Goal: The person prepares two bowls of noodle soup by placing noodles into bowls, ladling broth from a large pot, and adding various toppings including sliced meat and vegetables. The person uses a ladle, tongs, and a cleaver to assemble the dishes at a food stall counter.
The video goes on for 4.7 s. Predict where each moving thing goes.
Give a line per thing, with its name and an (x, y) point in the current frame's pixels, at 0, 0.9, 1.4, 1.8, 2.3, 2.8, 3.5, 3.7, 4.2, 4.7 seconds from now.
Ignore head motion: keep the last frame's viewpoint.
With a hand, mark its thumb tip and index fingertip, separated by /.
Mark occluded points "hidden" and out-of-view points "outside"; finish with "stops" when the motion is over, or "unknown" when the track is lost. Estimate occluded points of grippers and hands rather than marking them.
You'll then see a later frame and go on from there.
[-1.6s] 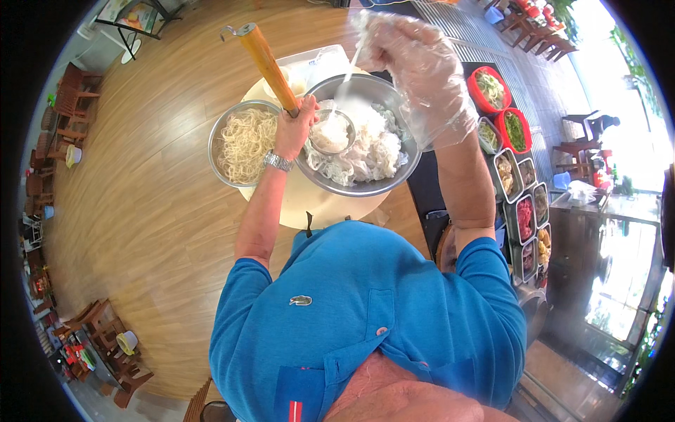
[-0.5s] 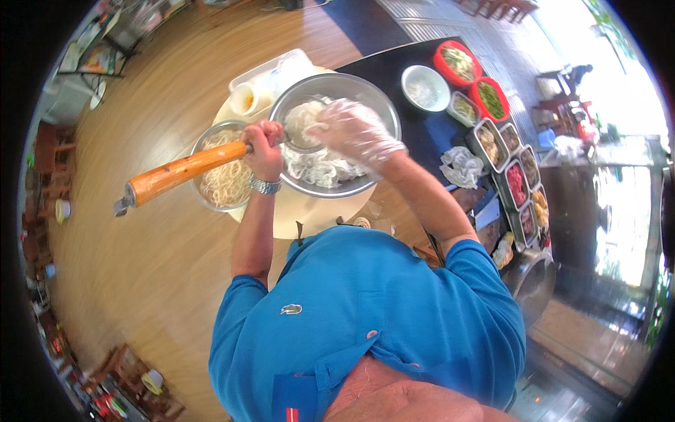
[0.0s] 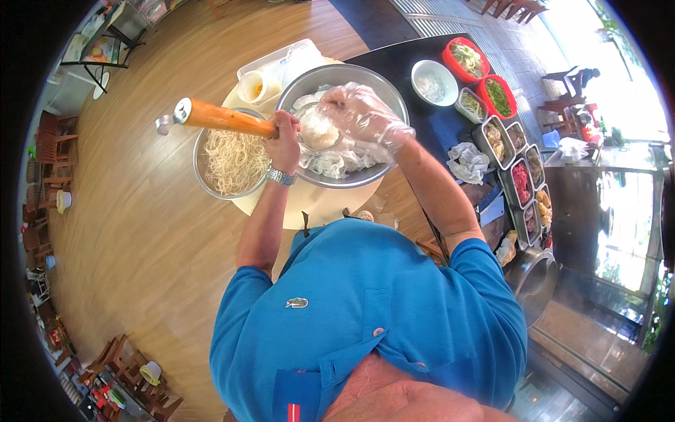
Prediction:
wire noodle strainer with wooden handle: (272, 130) (260, 124) (248, 114) (514, 203) (511, 343) (414, 405) outside stops
portion of white rice noodles: (319, 130) (308, 127) (317, 127) (495, 234) (502, 343) (424, 398) (380, 421) stops
left hand: (279, 110)/(291, 126) (266, 104)/(279, 117) (254, 91)/(263, 112) (476, 201)/(481, 193) (507, 301)/(512, 300) (437, 383)/(442, 377) (411, 395)/(418, 386) (418, 402)/(419, 391) (427, 389)/(431, 384) (466, 374)/(473, 375)
right hand: (327, 108)/(326, 103) outside (391, 115)/(391, 117) (548, 225)/(551, 180) (527, 336)/(520, 332) (420, 406)/(418, 403) outside outside outside outside

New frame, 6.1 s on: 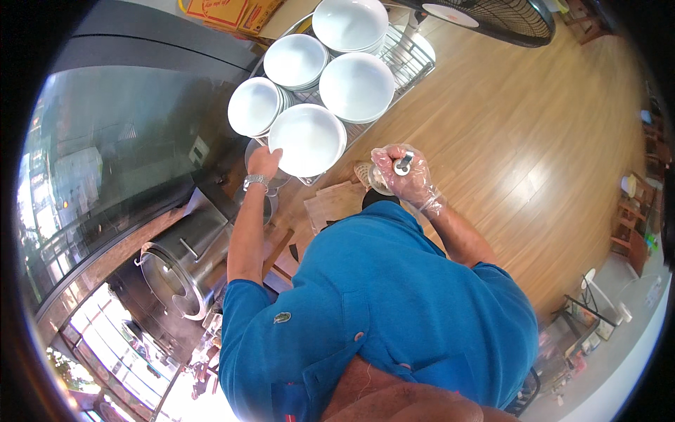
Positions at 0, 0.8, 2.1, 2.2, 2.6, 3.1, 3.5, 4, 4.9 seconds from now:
wire noodle strainer with wooden handle: (392, 171) (350, 218) (179, 344) (179, 341) (182, 334) (179, 334) (186, 337) stops
white bowl: (305, 140) (254, 208) (247, 328) (243, 326) (238, 323) (236, 318) stops
portion of white rice noodles: (379, 178) (341, 234) (195, 352) (193, 346) (196, 339) (195, 338) (204, 339) stops
left hand: (280, 150)/(273, 155) (240, 249)/(233, 234) (240, 363)/(239, 357) (236, 360)/(236, 355) (231, 354)/(231, 351) (228, 350)/(229, 346) (231, 350)/(235, 345) stops
right hand: (375, 154)/(384, 164) (326, 206)/(337, 209) (163, 346)/(167, 343) (168, 345)/(171, 342) (170, 338)/(174, 336) (168, 338)/(170, 336) (175, 344)/(176, 340) stops

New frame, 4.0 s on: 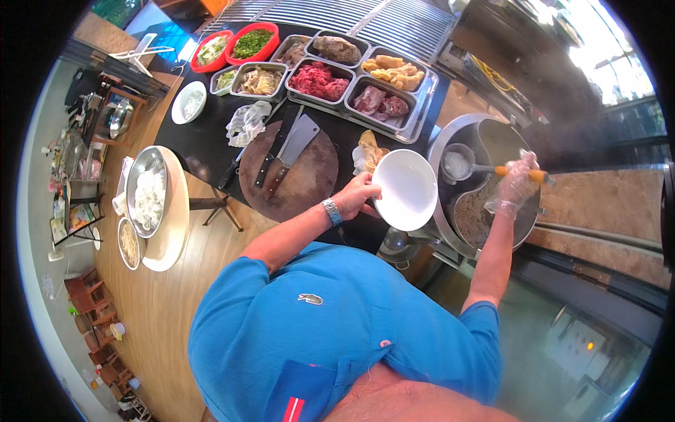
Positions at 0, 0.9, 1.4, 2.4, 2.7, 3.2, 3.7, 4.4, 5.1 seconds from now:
wire noodle strainer with wooden handle: (496, 170) (492, 169) (496, 169) (497, 163) (501, 168) (531, 178) (535, 182) (527, 173) (536, 166)
white bowl: (404, 190) (403, 191) (404, 190) (411, 178) (408, 174) (422, 154) (446, 158) (448, 159) (460, 142)
portion of white rice noodles: (456, 165) (455, 164) (456, 163) (460, 159) (460, 161) (477, 151) (468, 164) (456, 167) (495, 152)
left hand: (381, 194)/(381, 181) (380, 196)/(381, 184) (380, 195)/(382, 183) (386, 181)/(388, 172) (384, 177)/(389, 167) (399, 157)/(399, 149) (422, 159)/(431, 154) (422, 158)/(433, 157) (455, 150)/(449, 119)
right hand: (529, 153)/(522, 154) (525, 151)/(517, 152) (527, 152)/(519, 151) (528, 145)/(522, 145) (535, 152)/(529, 151) (581, 176)/(574, 174) (602, 175)/(594, 174) (592, 151)/(585, 152) (575, 152)/(570, 152)

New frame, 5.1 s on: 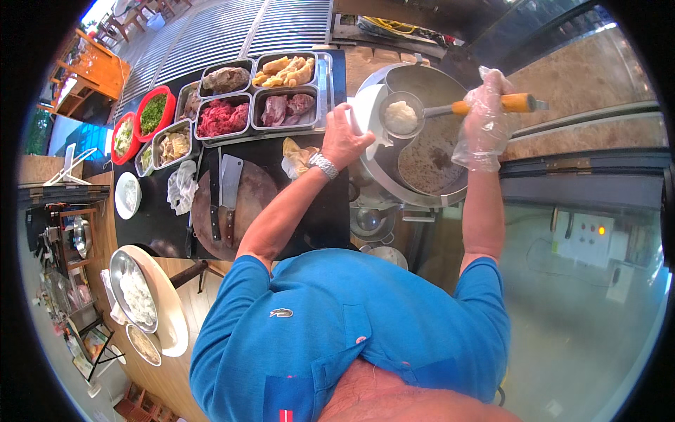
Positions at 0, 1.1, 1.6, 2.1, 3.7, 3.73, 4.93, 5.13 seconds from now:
wire noodle strainer with wooden handle: (451, 109) (434, 122) (418, 136) (431, 141) (180, 179) (178, 180) (183, 209) (181, 213)
white bowl: (368, 120) (295, 162) (302, 191) (297, 199) (161, 214) (161, 214) (157, 202) (157, 202)
portion of white rice noodles: (400, 117) (385, 132) (372, 141) (381, 138) (158, 214) (158, 214) (156, 201) (156, 201)
left hand: (368, 131)/(347, 104) (281, 187)/(259, 171) (277, 217)/(261, 194) (264, 232)/(253, 205) (150, 242)/(150, 230) (150, 242)/(150, 230) (146, 211)/(145, 207) (153, 218)/(155, 218)
right hand: (489, 73)/(484, 75) (470, 81)/(470, 82) (468, 105)/(459, 104) (479, 116)/(485, 108) (166, 181)/(172, 192) (160, 185)/(167, 195) (154, 237)/(165, 249) (153, 241)/(165, 257)

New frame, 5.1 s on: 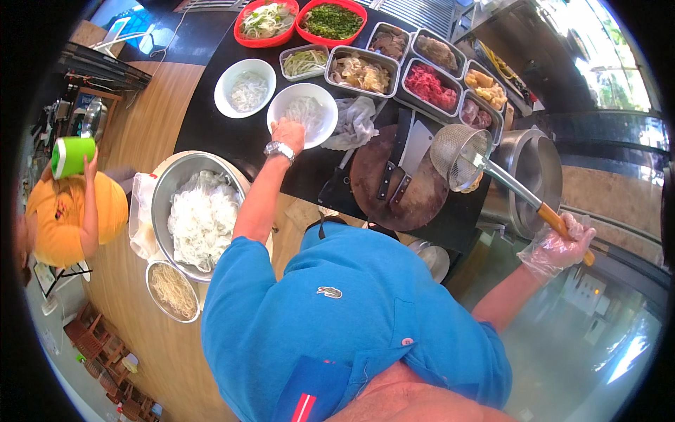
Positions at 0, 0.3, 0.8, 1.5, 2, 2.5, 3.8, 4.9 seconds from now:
wire noodle strainer with wooden handle: (514, 185) (514, 185) (456, 157) (405, 127) (394, 126) (395, 126) (408, 114) (401, 114)
left hand: (300, 132)/(298, 134) (304, 121)/(303, 117) (436, 165)/(443, 140) (415, 123)/(408, 117) (403, 128)/(393, 116) (404, 127)/(400, 118) (418, 115)/(409, 105) (411, 116)/(404, 107)
right hand: (593, 230)/(580, 238) (594, 217)/(582, 226) (446, 147)/(448, 129) (440, 89)/(442, 76) (451, 82)/(447, 79) (449, 80)/(447, 76) (437, 119)/(429, 111) (470, 63)/(467, 61)

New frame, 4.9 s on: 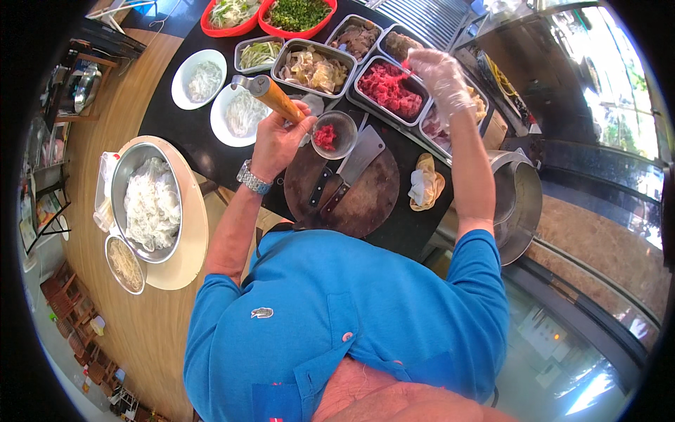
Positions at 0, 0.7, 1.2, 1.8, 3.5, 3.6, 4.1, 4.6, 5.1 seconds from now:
wire noodle strainer with wooden handle: (301, 118) (304, 118) (318, 115) (321, 113) (490, 274) (497, 281) (546, 244) (538, 227) (541, 229)
white bowl: (198, 79) (198, 79) (198, 79) (198, 79) (171, 61) (172, 58) (310, 152) (456, 244) (465, 240)
raw red beef slices: (325, 136) (327, 133) (345, 131) (334, 136) (434, 226) (448, 229) (526, 214) (519, 218) (523, 219)
left hand: (312, 120)/(307, 109) (312, 118)/(306, 106) (322, 115)/(320, 103) (331, 114)/(317, 93) (176, 84)/(178, 72) (174, 85)/(176, 71) (274, 185)/(283, 161) (424, 254)/(427, 231) (433, 252)/(436, 228)
right hand: (414, 59)/(413, 56) (360, 120)/(355, 107) (396, 131)/(394, 129) (384, 138)/(382, 135) (551, 300)/(539, 291) (561, 316)/(551, 304) (578, 263)/(572, 252) (557, 220)/(553, 218) (561, 224)/(557, 223)

